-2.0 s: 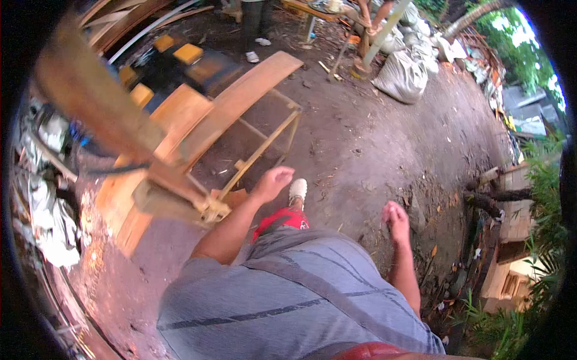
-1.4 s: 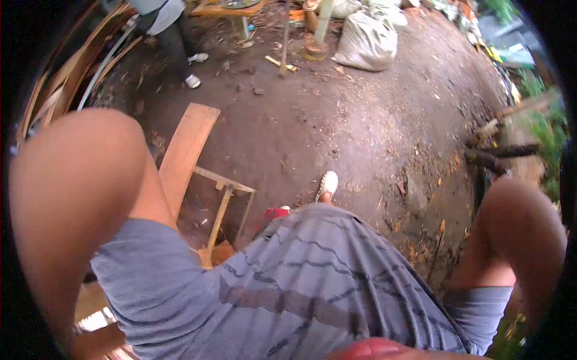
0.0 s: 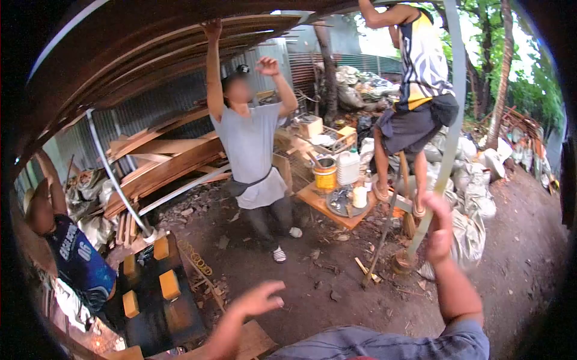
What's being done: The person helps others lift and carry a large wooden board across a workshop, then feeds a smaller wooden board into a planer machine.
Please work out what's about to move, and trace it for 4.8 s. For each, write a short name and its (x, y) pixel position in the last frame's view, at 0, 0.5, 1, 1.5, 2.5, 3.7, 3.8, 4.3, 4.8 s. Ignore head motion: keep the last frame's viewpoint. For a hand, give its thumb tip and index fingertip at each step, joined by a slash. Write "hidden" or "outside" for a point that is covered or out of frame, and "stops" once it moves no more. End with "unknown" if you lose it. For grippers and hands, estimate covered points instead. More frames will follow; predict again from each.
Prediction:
left hand: (282, 303)/(282, 286) (330, 311)/(324, 303) (336, 308)/(331, 301) (310, 319)/(307, 311) (328, 313)/(326, 306) (327, 312)/(324, 304) (324, 312)/(320, 305) stops
right hand: (443, 236)/(429, 199) (381, 284)/(378, 278) (389, 281)/(388, 277) (379, 296)/(383, 297) (390, 294)/(393, 297) (391, 300)/(394, 304) (391, 302)/(394, 305) (388, 299)/(390, 301) (386, 301)/(389, 305)

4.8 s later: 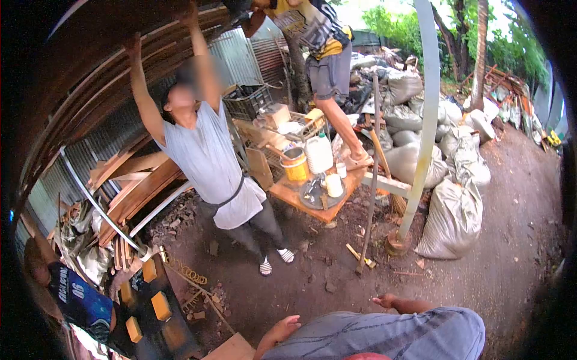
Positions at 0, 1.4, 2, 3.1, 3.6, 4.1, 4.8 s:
large dark brown wooden board: (81, 54) (81, 54) (81, 54) (81, 54) (81, 54) (59, 74) (73, 55)
left hand: (298, 324)/(297, 317) (304, 323)/(304, 315) (305, 323)/(305, 314) (151, 156)/(134, 132) unknown
right hand: (372, 300)/(376, 301) (378, 300)/(384, 299) (378, 299)/(383, 299) (352, 200)/(346, 200) (176, 32)/(177, 20) (125, 37)/(128, 18) (133, 8)/outside

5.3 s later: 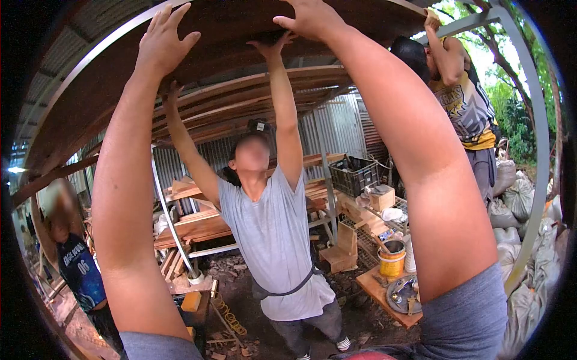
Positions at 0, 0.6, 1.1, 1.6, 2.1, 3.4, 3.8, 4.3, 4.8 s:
large dark brown wooden board: (203, 49) (212, 51) (204, 60) (213, 66) (252, 70) (192, 116) (208, 107) (196, 118) (196, 118)
left hand: (193, 30)/(189, 2) (193, 28)/outside (183, 34)/(176, 6) (196, 50)/(188, 24) (198, 53)/(193, 28) (200, 107)/(172, 95) outside outside unknown
right hand: (278, 19)/outside (288, 2)/outside (296, 14)/outside (309, 37)/(311, 8) (318, 36)/(321, 22) (263, 55)/(269, 32) (231, 74)/(231, 53) outside outside

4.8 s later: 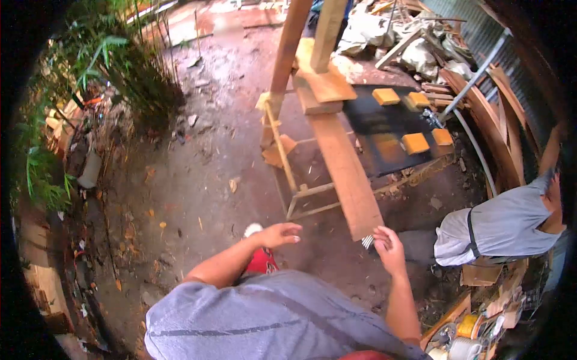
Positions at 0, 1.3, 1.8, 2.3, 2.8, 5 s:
left hand: (297, 240)/(300, 228) (215, 62)/(218, 62) (270, 24)/(274, 24) outside outside outside
right hand: (375, 243)/(379, 229) (228, 46)/(230, 45) (273, 18)/(280, 18) outside outside outside

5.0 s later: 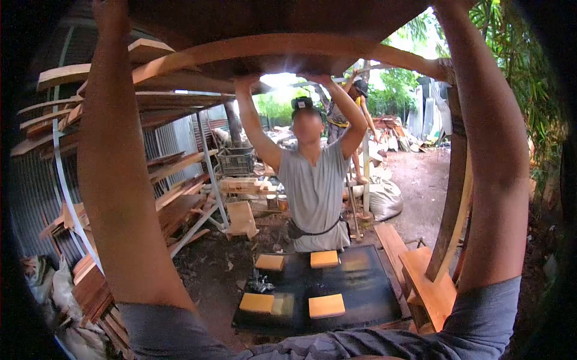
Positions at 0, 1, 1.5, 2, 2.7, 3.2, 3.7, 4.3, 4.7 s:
large dark brown wooden board: (284, 13) (290, 16) (293, 17) (289, 22) (267, 23) (227, 28) hidden hidden hidden

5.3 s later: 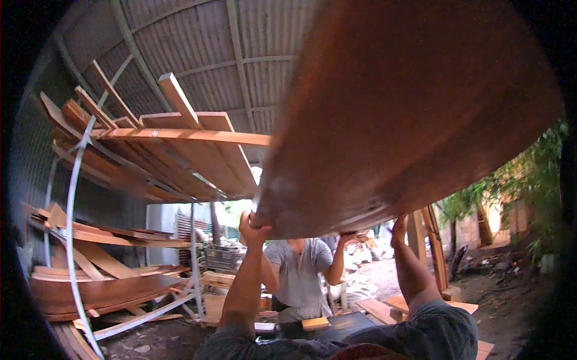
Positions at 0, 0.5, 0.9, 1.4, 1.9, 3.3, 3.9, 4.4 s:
large dark brown wooden board: (397, 121) (452, 175) (466, 231) (395, 304) outside stops
left hand: (271, 228)/(256, 215) (271, 240)/(258, 224) (259, 251)/(251, 236) (223, 283)/(221, 266) outside outside outside outside
right hand: (406, 212)/(403, 209) (376, 220)/(371, 217) (349, 247)/(337, 239) (223, 329)/(242, 310) unknown

